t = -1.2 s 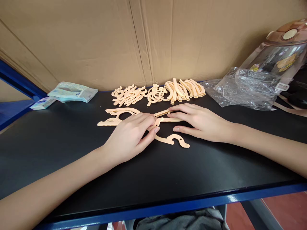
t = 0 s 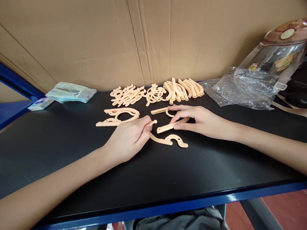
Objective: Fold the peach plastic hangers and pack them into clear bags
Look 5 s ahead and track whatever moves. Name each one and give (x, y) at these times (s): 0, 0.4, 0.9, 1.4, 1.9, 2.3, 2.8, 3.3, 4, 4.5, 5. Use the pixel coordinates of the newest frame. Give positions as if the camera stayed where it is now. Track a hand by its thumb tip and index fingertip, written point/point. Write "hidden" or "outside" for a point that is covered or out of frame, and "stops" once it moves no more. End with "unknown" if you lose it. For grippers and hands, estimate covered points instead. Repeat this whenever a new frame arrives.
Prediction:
peach plastic hanger arm piece: (150, 124) (149, 128) (150, 130) (150, 130) (149, 130) (150, 132) (150, 132) (151, 133) (150, 131) (150, 131) (151, 133)
left hand: (150, 124)/(147, 134) (159, 133)/(142, 138) (162, 136)/(143, 139) (162, 134)/(142, 139) (162, 135)/(141, 139) (161, 135)/(143, 141) (160, 136)/(143, 141) (159, 136)/(144, 142) (160, 136)/(141, 140) (160, 135)/(142, 141) (159, 136)/(144, 142)

